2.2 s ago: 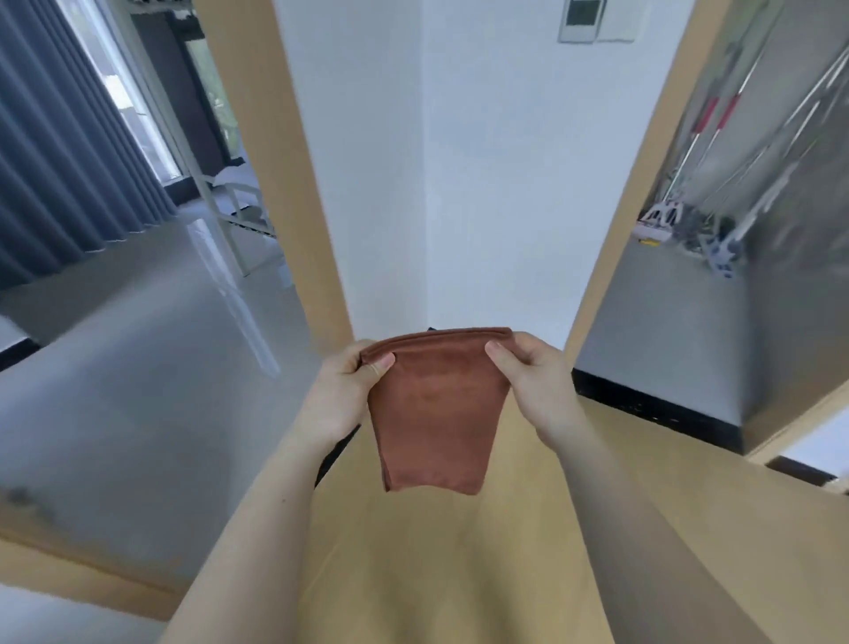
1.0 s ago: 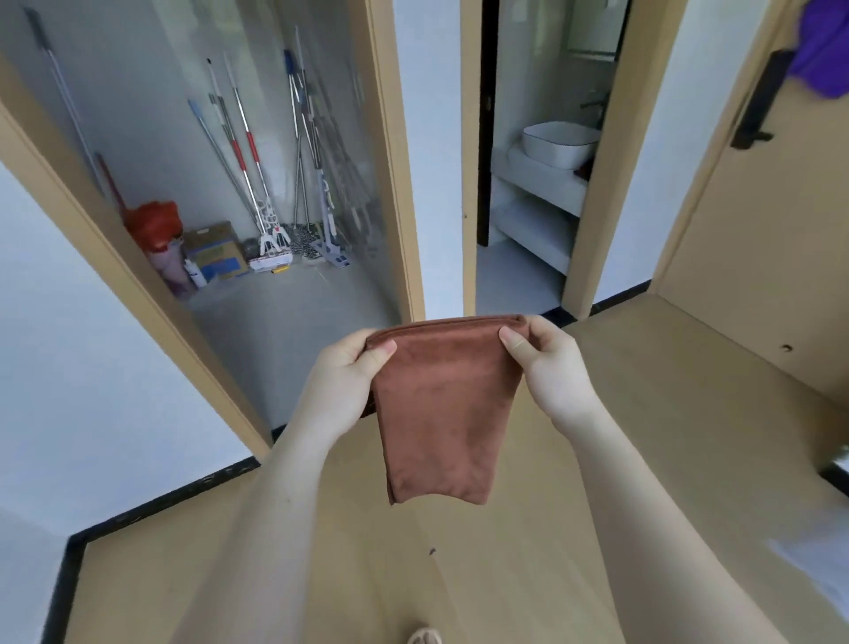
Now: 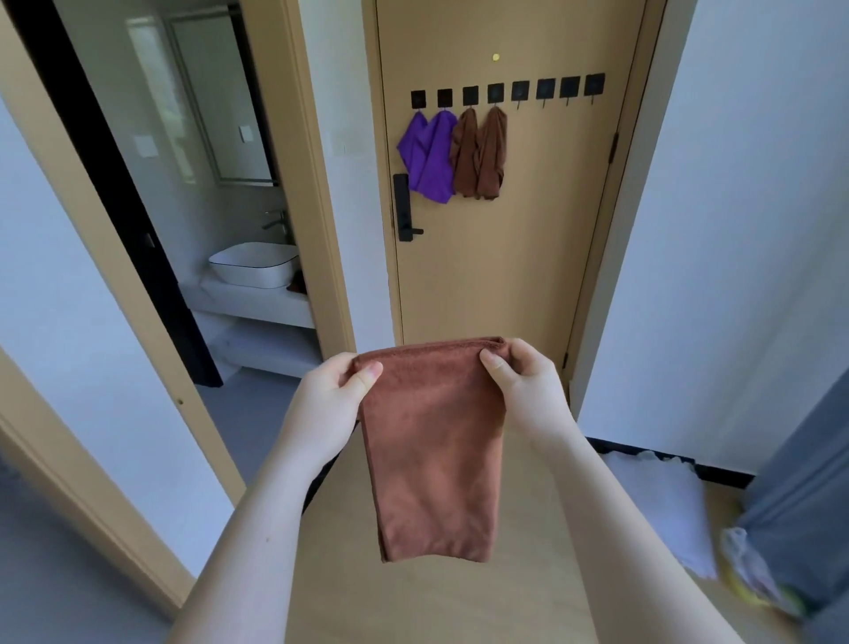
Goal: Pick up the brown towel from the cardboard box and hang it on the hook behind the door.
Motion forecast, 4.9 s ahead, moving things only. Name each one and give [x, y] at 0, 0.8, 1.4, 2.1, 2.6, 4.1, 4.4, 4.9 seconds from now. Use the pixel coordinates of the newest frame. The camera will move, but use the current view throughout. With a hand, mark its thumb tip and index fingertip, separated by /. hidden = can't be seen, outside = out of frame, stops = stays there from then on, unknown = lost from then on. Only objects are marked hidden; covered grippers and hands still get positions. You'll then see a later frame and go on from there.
brown towel: [435, 449] [490, 312] [512, 286] [483, 246] [482, 236] [520, 192] [512, 179] [502, 159]
left hand: [375, 359]/[385, 375] [450, 275]/[457, 268] [475, 249]/[484, 237] [460, 220]/[466, 215] [458, 207]/[467, 200] [522, 172]/[527, 165] [517, 161]/[519, 157] [509, 139]/[510, 139]
right hand: [486, 349]/[494, 370] [511, 268]/[524, 284] [529, 241]/[537, 257] [501, 209]/[504, 227] [496, 199]/[493, 204] [527, 170]/[526, 168] [521, 160]/[518, 158] [522, 139]/[515, 140]

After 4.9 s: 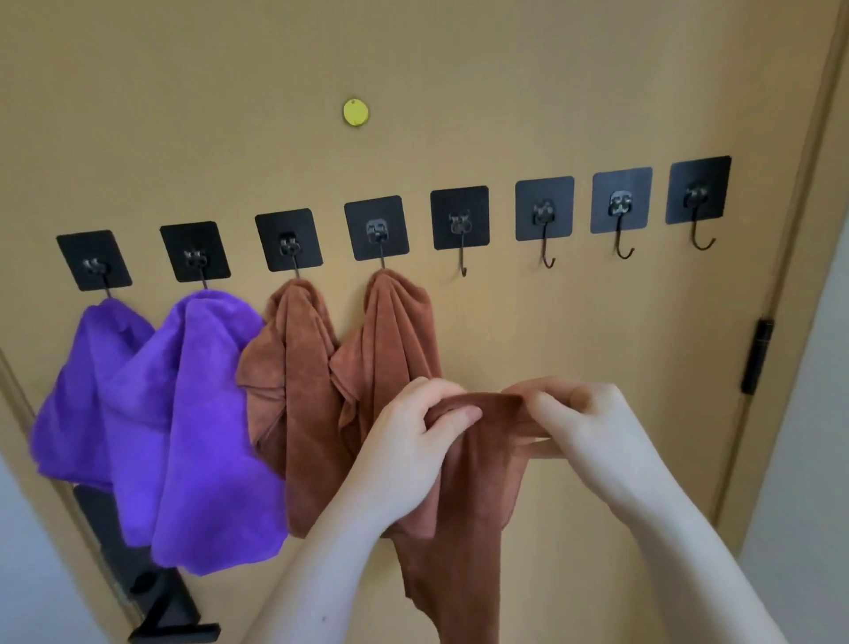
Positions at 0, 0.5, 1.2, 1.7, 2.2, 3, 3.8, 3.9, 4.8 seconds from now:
brown towel: [467, 505] [491, 379] [487, 339] [484, 355] [482, 372] [493, 377] [486, 398] [486, 405] [489, 382]
left hand: [474, 404]/[479, 404] [467, 282]/[474, 284] [450, 239]/[449, 234] [447, 269]/[461, 260] [472, 279]/[480, 272] [477, 264]/[476, 275] [480, 269]/[478, 269] [483, 275]/[478, 269] [480, 276]/[479, 272]
right hand: [531, 402]/[501, 405] [507, 290]/[499, 286] [487, 249]/[487, 236] [485, 273]/[480, 274] [493, 298]/[464, 291] [453, 319]/[427, 316] [458, 375]/[434, 368] [460, 385]/[435, 378] [467, 444]/[447, 439]

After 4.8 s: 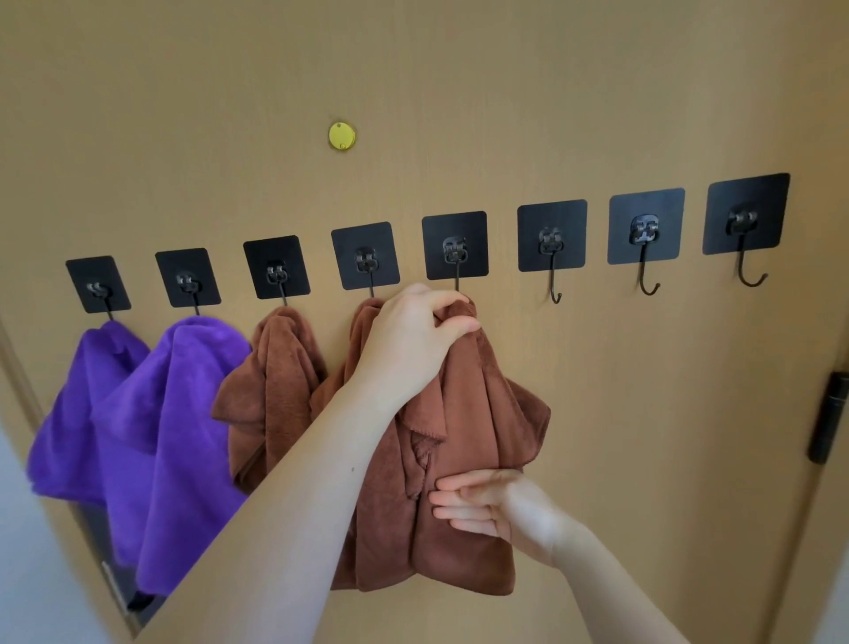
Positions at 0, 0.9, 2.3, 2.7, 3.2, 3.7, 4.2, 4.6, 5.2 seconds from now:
brown towel: [472, 441] [475, 437] [424, 570] hidden hidden hidden hidden hidden hidden
left hand: [475, 314]/[476, 307] [477, 315]/[475, 304] outside unknown
right hand: [463, 497]/[442, 489] [471, 533]/[454, 531] outside unknown

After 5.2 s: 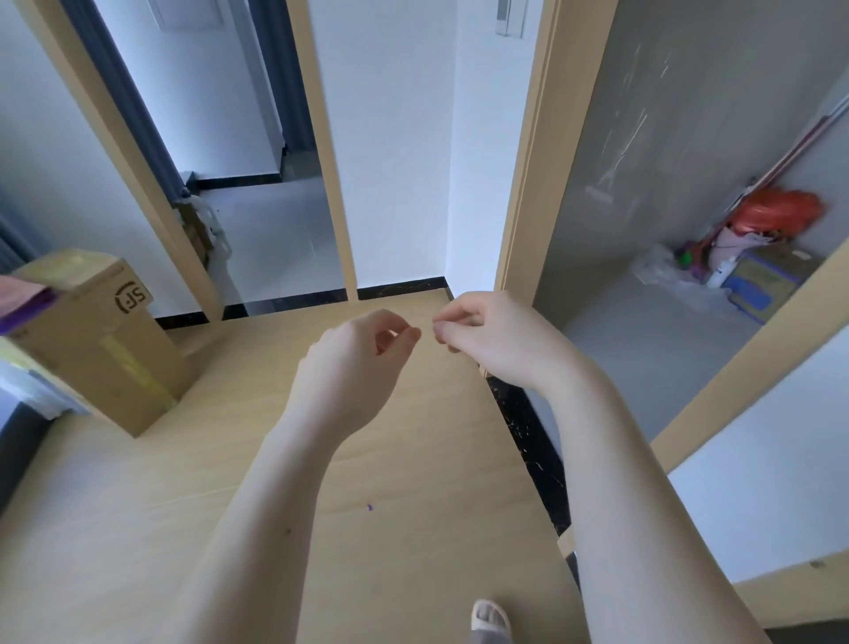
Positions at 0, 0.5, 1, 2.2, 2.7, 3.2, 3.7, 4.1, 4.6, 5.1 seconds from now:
brown towel: [16, 293] [16, 293] [16, 293] [16, 293] [16, 293] [16, 293] [16, 293] [16, 293] [16, 293] [20, 320]
left hand: [411, 327]/[413, 334] [308, 268]/[309, 276] [238, 243]/[241, 252] [33, 231]/[38, 238] [24, 200]/[30, 208] outside outside outside outside outside
right hand: [439, 319]/[432, 328] [331, 263]/[330, 272] [257, 229]/[256, 237] [56, 222]/[58, 227] [34, 195]/[35, 201] outside/[1, 203] outside outside outside outside

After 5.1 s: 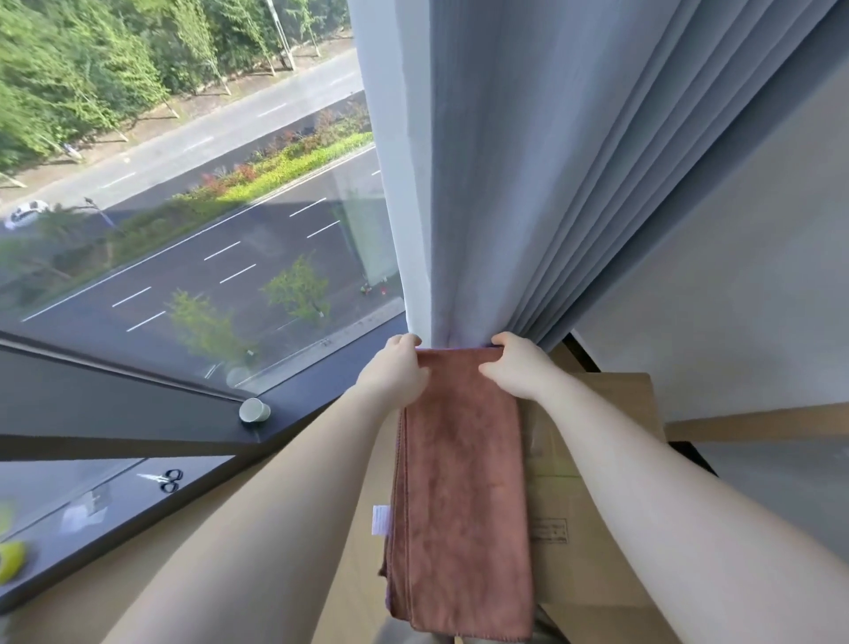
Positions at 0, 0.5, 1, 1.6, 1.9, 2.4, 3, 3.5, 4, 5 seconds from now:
brown towel: [463, 489] [465, 481] [466, 485] [499, 504] [592, 509] outside outside hidden hidden hidden
left hand: [422, 365]/[415, 338] [414, 369]/[421, 347] [428, 394]/[424, 387] [482, 386]/[505, 384] [579, 412]/[608, 416] outside unknown
right hand: [483, 365]/[494, 336] [492, 364]/[494, 342] [494, 383]/[494, 382] [594, 392]/[579, 402] [785, 464]/[742, 461] outside unknown

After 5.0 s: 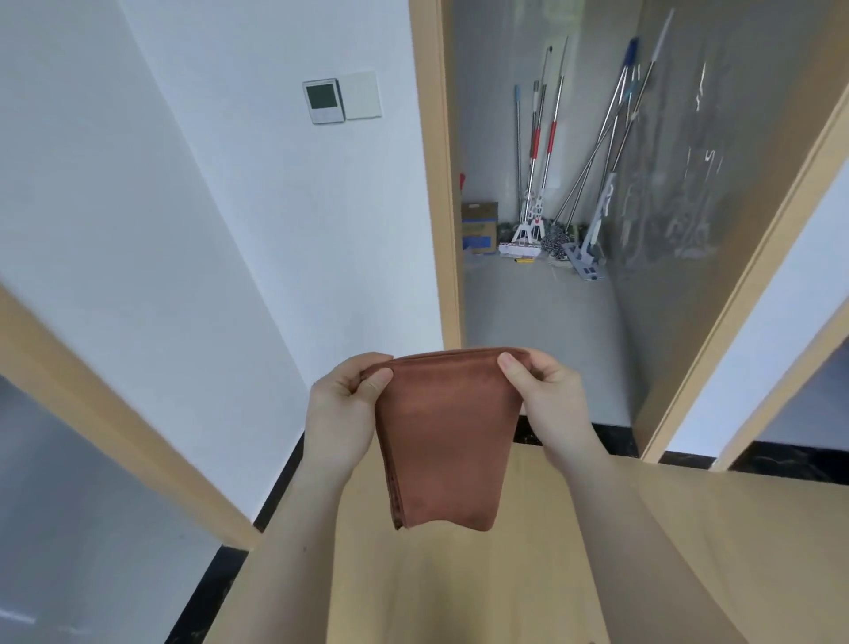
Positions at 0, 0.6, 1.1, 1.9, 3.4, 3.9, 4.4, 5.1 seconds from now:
brown towel: [446, 438] [582, 355] [716, 358] outside outside outside hidden hidden
left hand: [381, 374]/[392, 362] [544, 294]/[557, 285] [690, 288]/[708, 280] outside outside outside unknown
right hand: [505, 358]/[494, 357] [661, 310]/[650, 315] [842, 334]/[824, 332] outside outside unknown

